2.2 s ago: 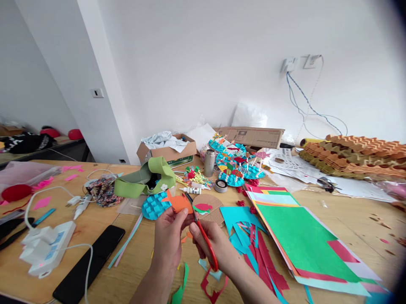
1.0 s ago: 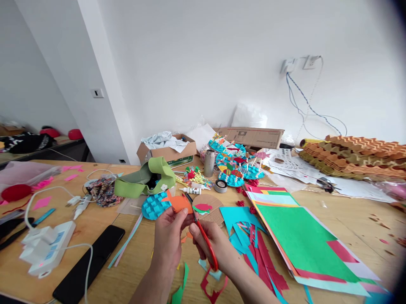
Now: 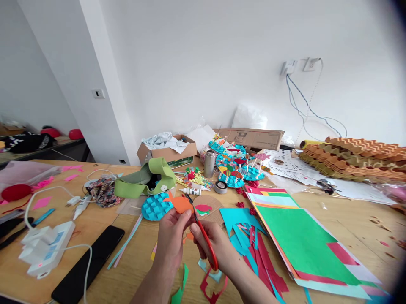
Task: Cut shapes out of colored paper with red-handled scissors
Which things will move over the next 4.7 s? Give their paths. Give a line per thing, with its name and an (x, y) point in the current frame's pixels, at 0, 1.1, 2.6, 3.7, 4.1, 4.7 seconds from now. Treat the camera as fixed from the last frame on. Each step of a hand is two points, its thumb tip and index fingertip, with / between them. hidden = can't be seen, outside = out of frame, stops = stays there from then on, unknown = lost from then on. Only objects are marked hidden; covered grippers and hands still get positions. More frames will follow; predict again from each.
red-handled scissors: (204, 232) (210, 242) (206, 243) stops
left hand: (194, 209)/(191, 207) (186, 212)/(186, 213) (188, 219)/(186, 217) (187, 211)/(182, 214) stops
right hand: (187, 223)/(193, 241) (192, 243)/(207, 257) (186, 246)/(205, 257) (185, 242)/(206, 250) (185, 241)/(200, 254) (184, 241)/(200, 253)

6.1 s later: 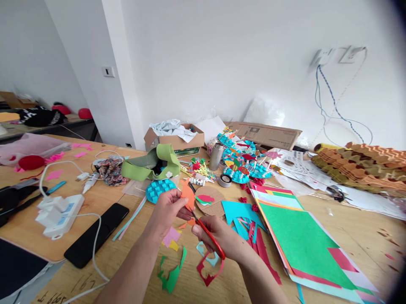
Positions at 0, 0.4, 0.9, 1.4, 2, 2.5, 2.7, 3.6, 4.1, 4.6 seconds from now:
red-handled scissors: (206, 231) (206, 230) (206, 231) (206, 231) (206, 231) (206, 231) (206, 231) (206, 231) (209, 229) (224, 218)
right hand: (190, 226)/(201, 239) (191, 225)/(200, 240) (190, 226)/(201, 238) (189, 226)/(202, 238) (189, 227)/(202, 238) (190, 227)/(202, 239) (189, 227)/(202, 238) (188, 233)/(205, 238) (193, 236)/(209, 240) (198, 210)/(205, 208)

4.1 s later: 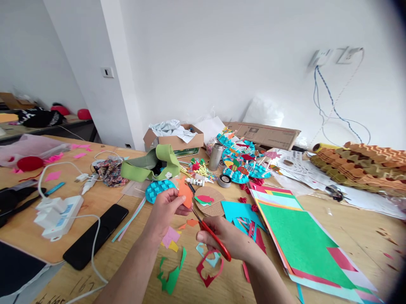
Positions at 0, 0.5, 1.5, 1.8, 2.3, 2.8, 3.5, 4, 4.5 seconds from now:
red-handled scissors: (209, 230) (220, 218) (218, 218) (218, 218) (224, 264) outside outside stops
orange paper cutout: (185, 193) (193, 197) (191, 197) (188, 195) (189, 195) (238, 277) outside outside outside
left hand: (190, 196)/(185, 199) (197, 200)/(193, 203) (201, 200)/(200, 199) (196, 198)/(194, 197) (199, 198)/(196, 198) (256, 291)/(249, 284) outside outside outside/(210, 294)
right hand: (193, 237)/(209, 241) (198, 211)/(204, 208) (198, 210)/(206, 208) (198, 211)/(204, 210) (215, 267)/(223, 263) outside outside outside outside

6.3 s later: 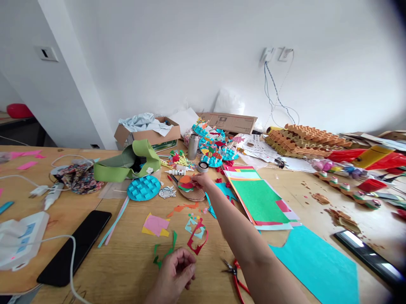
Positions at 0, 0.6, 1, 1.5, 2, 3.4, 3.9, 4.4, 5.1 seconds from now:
red paper fish cutout: (188, 186) (188, 186) (187, 185) (190, 184) (186, 241) (202, 286) stops
red pen: hidden hidden hidden hidden hidden hidden hidden (172, 173) outside
left hand: (200, 265)/(193, 266) (199, 266)/(194, 269) (199, 266)/(193, 269) (199, 268)/(194, 270) (185, 243)/(181, 241) (191, 285)/(188, 288) unknown
right hand: (189, 176)/(189, 176) (193, 180)/(195, 178) (191, 185)/(193, 183) (192, 184)/(194, 184) (192, 247)/(199, 241) (190, 188)/(191, 189) unknown

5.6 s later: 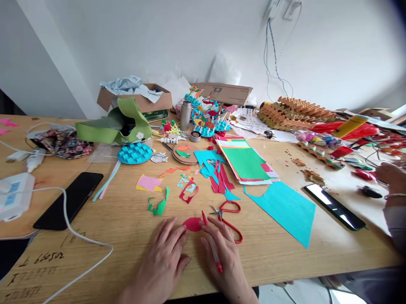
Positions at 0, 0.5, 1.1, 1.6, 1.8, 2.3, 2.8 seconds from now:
red pen: (212, 242) (221, 238) (245, 243) (266, 231) (266, 223) (222, 236) (218, 240)
right hand: (207, 239)/(200, 228) (212, 232)/(206, 227) (235, 233)/(230, 218) (258, 224)/(262, 221) (254, 216)/(255, 213) (206, 227)/(202, 224) (203, 230)/(202, 232)

